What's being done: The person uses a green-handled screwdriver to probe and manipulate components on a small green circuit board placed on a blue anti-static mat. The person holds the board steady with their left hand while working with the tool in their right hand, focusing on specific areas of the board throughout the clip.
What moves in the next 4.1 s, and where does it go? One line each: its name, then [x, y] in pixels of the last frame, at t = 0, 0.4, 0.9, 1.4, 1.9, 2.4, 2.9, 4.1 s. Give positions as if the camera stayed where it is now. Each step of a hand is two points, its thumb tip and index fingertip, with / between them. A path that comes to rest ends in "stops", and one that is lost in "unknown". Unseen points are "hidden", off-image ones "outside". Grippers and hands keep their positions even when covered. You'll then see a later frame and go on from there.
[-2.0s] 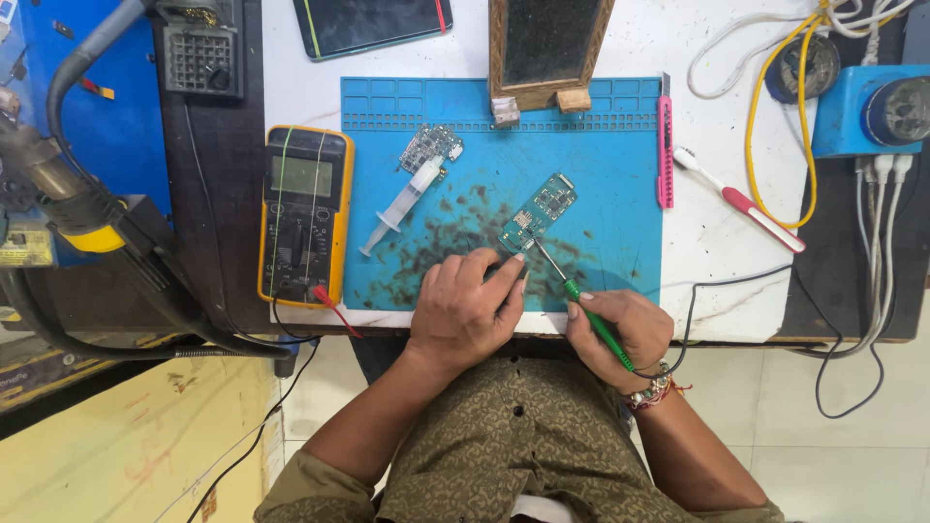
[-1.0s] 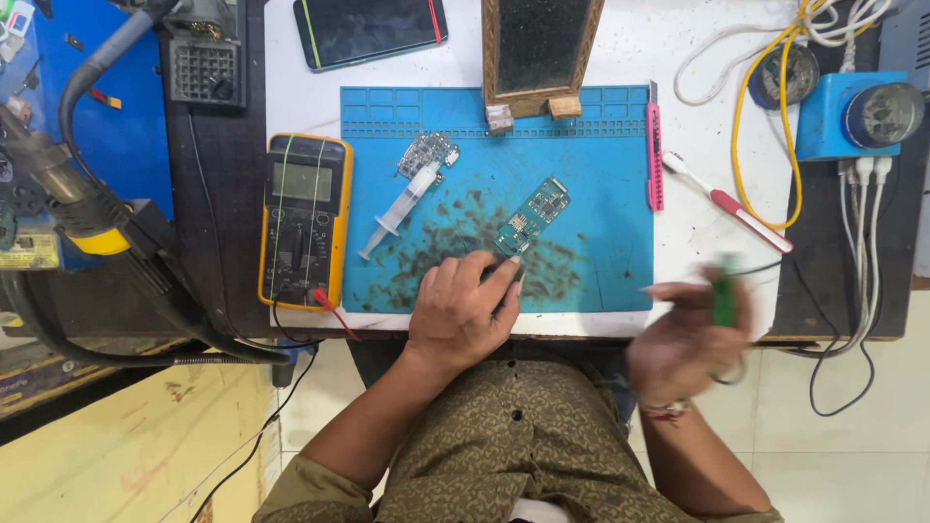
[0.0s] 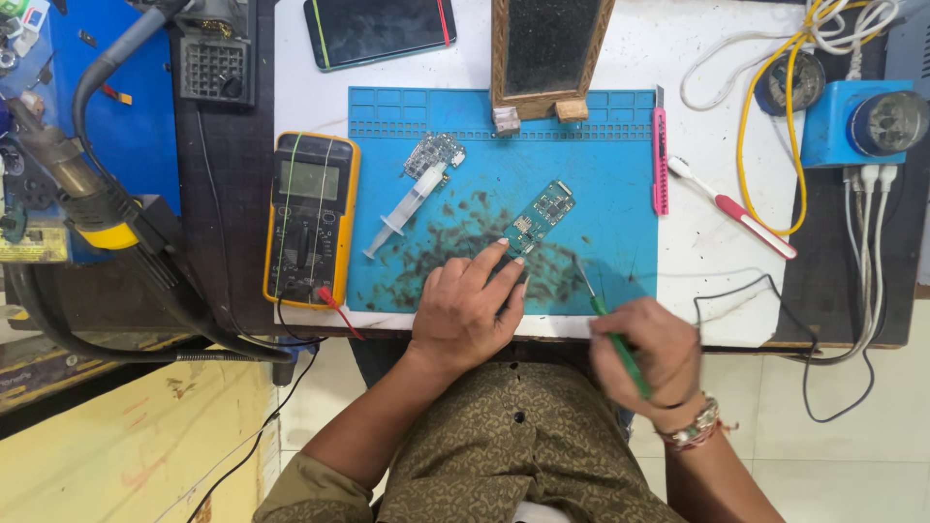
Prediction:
green-handled corded screwdriver-like tool: [610, 327] [587, 310] [580, 316] [580, 317] [585, 315] [583, 309] [577, 312] [576, 314]
right hand: [604, 328]/[601, 316] [579, 307]/[590, 298] [568, 312]/[579, 305] [569, 313]/[579, 307] [574, 310]/[584, 305] [572, 305]/[582, 298] [569, 309]/[577, 302] [567, 310]/[575, 303]

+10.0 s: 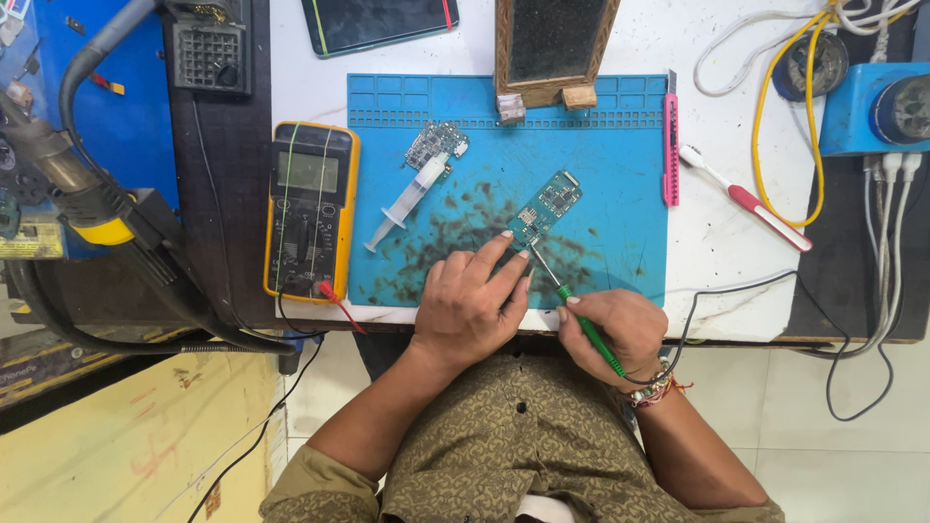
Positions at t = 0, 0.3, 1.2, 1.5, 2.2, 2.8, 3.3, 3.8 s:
green-handled corded screwdriver-like tool: [577, 309] [586, 305] [577, 311] [577, 310] [588, 305] [592, 301] [589, 310] [596, 306]
left hand: [523, 283]/[522, 254] [523, 282]/[522, 254] [523, 282]/[522, 254] [523, 282]/[522, 254] [523, 283]/[522, 255] [521, 283]/[512, 253] [514, 272]/[509, 227] [518, 272]/[515, 253]
right hand: [567, 305]/[576, 299] [573, 302]/[583, 295] [569, 304]/[578, 300] [568, 305]/[577, 300] [578, 300]/[588, 295] stops

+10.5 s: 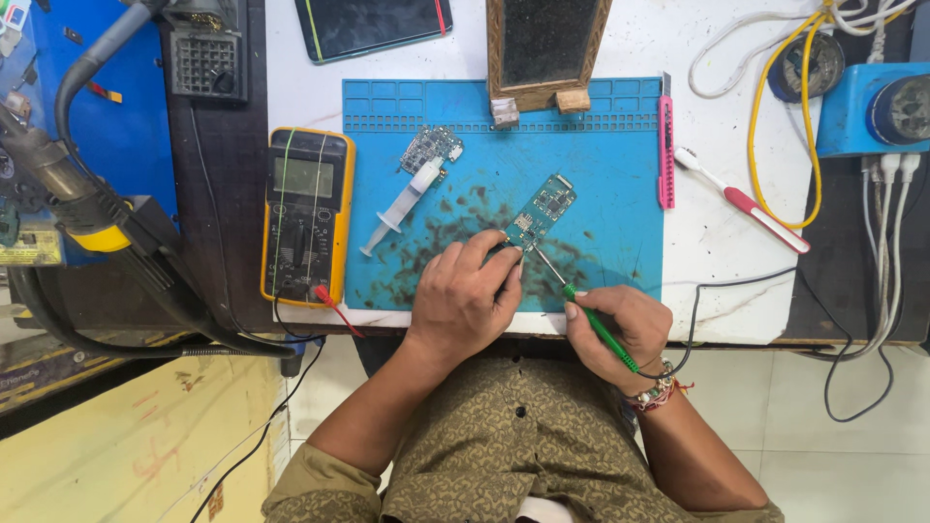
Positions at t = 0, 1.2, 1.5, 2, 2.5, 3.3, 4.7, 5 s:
green-handled corded screwdriver-like tool: [584, 308] [586, 308] [583, 308] [584, 309] [598, 298] [601, 296] [610, 306] [615, 308]
left hand: [516, 272]/[515, 252] [516, 273]/[515, 252] [515, 272]/[514, 251] [515, 272]/[514, 251] [516, 273]/[514, 251] [526, 281]/[524, 259] [542, 310]/[543, 260] [544, 311]/[545, 261]
right hand: [574, 303]/[584, 297] [574, 302]/[583, 297] [572, 305]/[582, 300] [573, 305]/[583, 298] [590, 291]/[590, 281] [588, 295]/[592, 277] [598, 296]/[614, 292] [602, 296]/[616, 293]

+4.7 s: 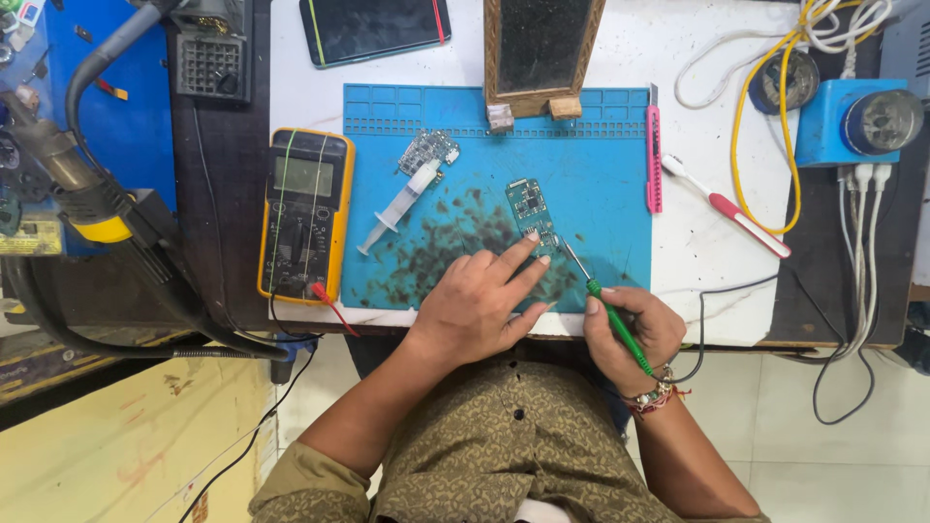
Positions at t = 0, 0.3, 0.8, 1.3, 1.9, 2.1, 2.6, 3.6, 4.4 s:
green-handled corded screwdriver-like tool: [606, 307] [611, 308] [611, 308] [608, 308] [607, 307] [607, 307] [606, 305] [605, 308] [625, 306]
left hand: [541, 309]/[542, 261] [542, 310]/[543, 261] [543, 307]/[544, 261] [543, 308]/[544, 262] [543, 307]/[543, 261] [543, 308]/[543, 261] [543, 307]/[544, 261] [544, 307]/[544, 260] [544, 289]/[531, 241]
right hand: [595, 297]/[610, 292] [599, 297]/[612, 293] [596, 297]/[610, 294] [597, 297]/[609, 295] [595, 296]/[607, 294] [594, 296]/[607, 294] [593, 296]/[605, 293] [592, 295]/[605, 293] [615, 295]/[628, 290]

